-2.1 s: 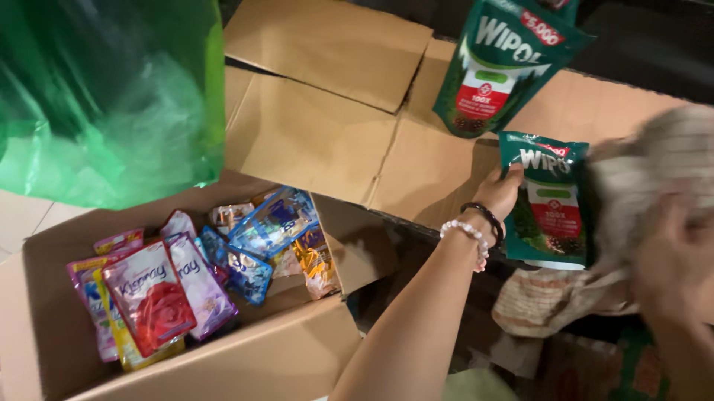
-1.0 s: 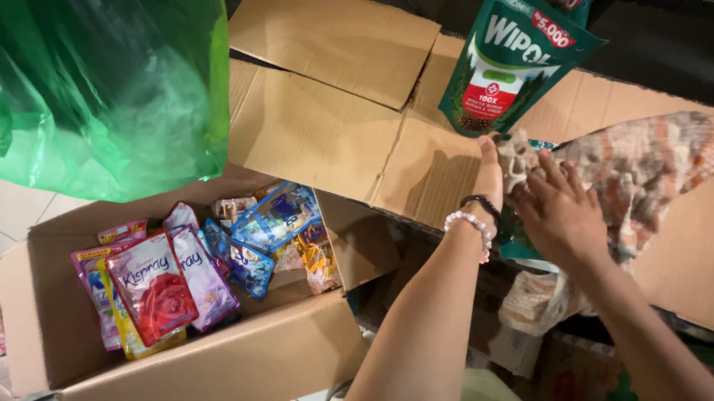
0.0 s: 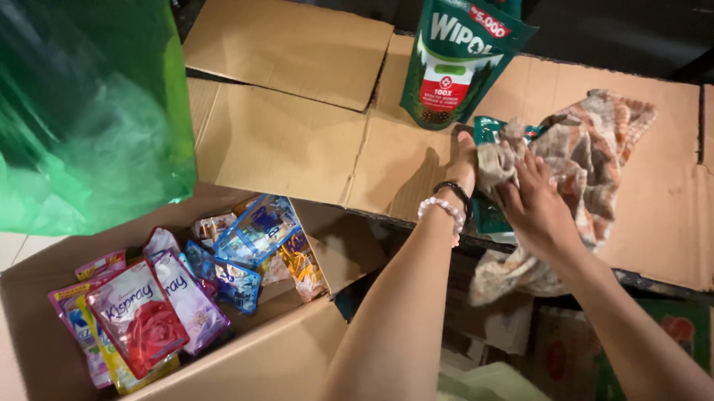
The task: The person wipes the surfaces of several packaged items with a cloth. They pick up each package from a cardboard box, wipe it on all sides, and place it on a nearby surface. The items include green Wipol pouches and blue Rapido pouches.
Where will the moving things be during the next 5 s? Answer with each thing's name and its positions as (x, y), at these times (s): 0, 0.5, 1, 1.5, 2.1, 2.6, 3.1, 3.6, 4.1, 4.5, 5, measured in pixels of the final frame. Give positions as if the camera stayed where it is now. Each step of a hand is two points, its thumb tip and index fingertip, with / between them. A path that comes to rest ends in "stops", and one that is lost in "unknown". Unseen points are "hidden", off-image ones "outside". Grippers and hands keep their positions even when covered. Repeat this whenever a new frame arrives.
checked beige and orange cloth: (569, 178) (581, 172) (575, 164) (577, 170) (567, 188) (608, 180) (588, 177) (605, 186) (587, 199) (573, 189) (591, 181)
green Wipol pouch: (493, 184) (502, 190) (481, 205) (487, 157) (492, 182) (495, 181) (481, 205) (490, 190) (486, 190) (467, 180) (484, 162)
left hand: (465, 132)/(481, 160) (477, 137)/(468, 157) (446, 127)/(465, 129) (476, 130)/(488, 156) (479, 143)/(451, 170) (475, 134)/(452, 166) (465, 147)/(445, 171) (471, 142)/(447, 167) (473, 137)/(473, 142) (431, 117)/(450, 126) (465, 129)/(455, 153)
right hand: (503, 188)/(515, 149) (507, 143)/(522, 119) (490, 167)/(496, 140) (482, 213)/(494, 202) (519, 268)/(526, 244) (603, 180)/(626, 171) (493, 148)/(506, 129) (532, 141)/(546, 96) (519, 138)/(527, 120) (476, 166)/(467, 154) (493, 222)/(492, 214)

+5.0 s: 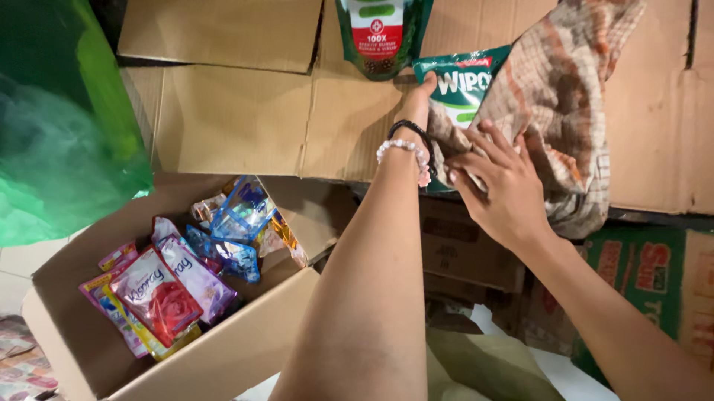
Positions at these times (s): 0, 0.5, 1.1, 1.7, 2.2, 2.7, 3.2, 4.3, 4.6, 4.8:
checked beige and orange cloth: (552, 111) (568, 99) (580, 91) (568, 107) (570, 123) (574, 121) (583, 124) (582, 94) (570, 94) (565, 102)
green Wipol pouch: (460, 106) (458, 126) (462, 139) (463, 93) (460, 116) (461, 122) (451, 130) (461, 142) (452, 131) (455, 91)
left hand: (431, 74)/(429, 102) (434, 78)/(420, 109) (393, 75)/(408, 98) (435, 68)/(456, 89) (440, 74)/(428, 103) (438, 76)/(419, 112) (436, 71)/(428, 112) (419, 68)/(421, 103) (382, 66)/(423, 84) (390, 64)/(430, 86)
right hand: (454, 176)/(453, 167) (491, 133)/(488, 114) (447, 86)/(440, 67) (445, 164)/(438, 144) (474, 217)/(461, 206) (556, 184)/(561, 158) (468, 121)/(471, 98) (438, 78)/(441, 68) (421, 112)/(417, 100) (435, 148)/(425, 120)

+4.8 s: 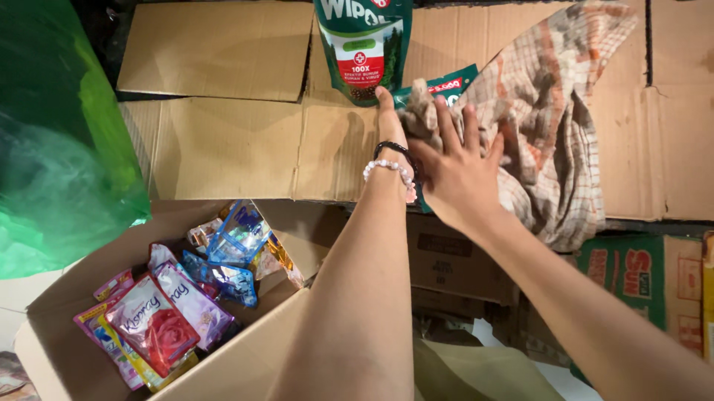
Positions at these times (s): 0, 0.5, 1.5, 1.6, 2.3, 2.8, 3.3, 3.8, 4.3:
checked beige and orange cloth: (541, 123) (539, 144) (634, 121) (631, 120) (632, 119) (610, 123) (601, 128) (589, 121) (627, 141)
green Wipol pouch: (441, 111) (448, 135) (502, 90) (543, 41) (506, 132) (485, 123) (471, 136) (463, 132) (477, 125)
left hand: (377, 89)/(417, 108) (404, 91)/(418, 109) (501, 54)/(492, 57) (534, 38)/(523, 31) (539, 203)/(547, 153) (529, 204)/(515, 131) (521, 210)/(511, 145) (514, 206)/(498, 149) (520, 205)/(506, 123)
right hand: (422, 169)/(411, 142) (458, 222)/(453, 201) (634, 138)/(653, 113) (632, 134)/(651, 113) (645, 127)/(657, 109) (530, 141)/(531, 121) (482, 96)/(483, 70) (493, 93)/(493, 87) (538, 157)/(544, 152)

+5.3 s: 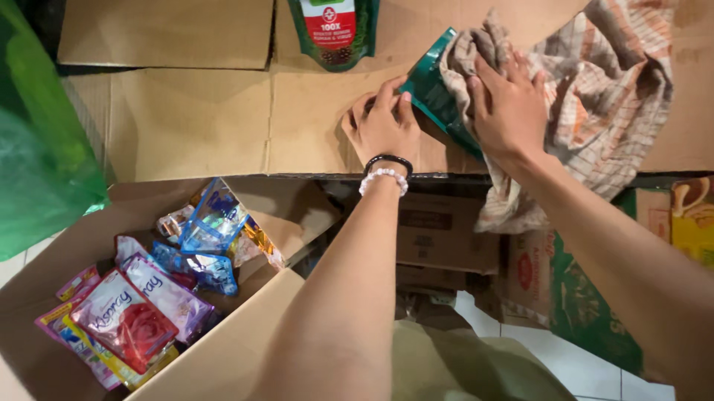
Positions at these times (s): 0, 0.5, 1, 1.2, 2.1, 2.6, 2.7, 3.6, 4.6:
checked beige and orange cloth: (586, 106) (565, 106) (563, 107) (554, 114) (577, 122) (554, 98) (553, 93) (570, 108) (558, 115)
green Wipol pouch: (444, 89) (451, 69) (451, 64) (446, 79) (443, 83) (396, 94) (396, 95) (430, 81) (453, 73)
left hand: (407, 98)/(405, 82) (400, 109)/(395, 101) (407, 90)/(398, 78) (412, 93)/(403, 84) (411, 95)/(398, 81) (402, 101)/(389, 86) (401, 100)/(389, 87) (407, 96)/(397, 88) (409, 97)/(406, 70)
right hand: (476, 79)/(477, 58) (410, 99)/(407, 70) (422, 141)/(422, 130) (427, 155)/(431, 149) (485, 91)/(489, 69) (412, 63)/(419, 46) (411, 61)/(422, 47) (474, 55)/(479, 39) (439, 155)/(438, 141)

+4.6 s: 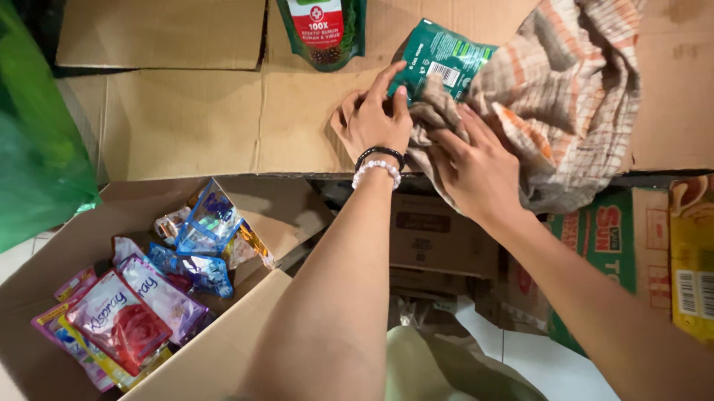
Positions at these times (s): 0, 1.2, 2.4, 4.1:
checked beige and orange cloth: (552, 106) (619, 111) (657, 52) (657, 52)
green Wipol pouch: (448, 67) (472, 70) (463, 53) outside
left hand: (404, 91)/(401, 65) (409, 95)/(401, 73) (404, 89)/(390, 60) (413, 85)/(380, 59)
right hand: (435, 150)/(434, 135) (574, 38)/(615, 2) (533, 53)/(525, 72) outside

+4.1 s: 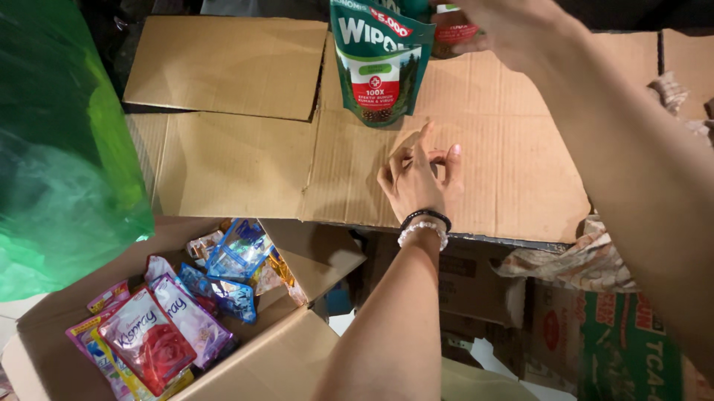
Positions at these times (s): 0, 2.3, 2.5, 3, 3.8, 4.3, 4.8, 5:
checked beige and orange cloth: (580, 251) (580, 251) (580, 251) (580, 251) (580, 251) (700, 182) (649, 196) (621, 191)
green Wipol pouch: (452, 25) hidden hidden outside outside outside outside hidden
green Wipol pouch: (377, 65) (435, 59) (439, 59) (446, 59) (448, 79) stops
green Wipol pouch: (411, 9) (481, 45) outside outside (435, 17) stops
left hand: (458, 151)/(428, 122) (461, 149)/(440, 124) (462, 150)/(440, 125) (461, 155)/(426, 117) (464, 152)/(429, 123) (463, 154)/(434, 127) (462, 152)/(439, 133) (461, 149)/(446, 141)
right hand: outside/(438, 5) outside (473, 9)/outside (480, 2)/outside outside (602, 146)/(639, 112) (509, 192)/(523, 155) (482, 208)/(485, 170)

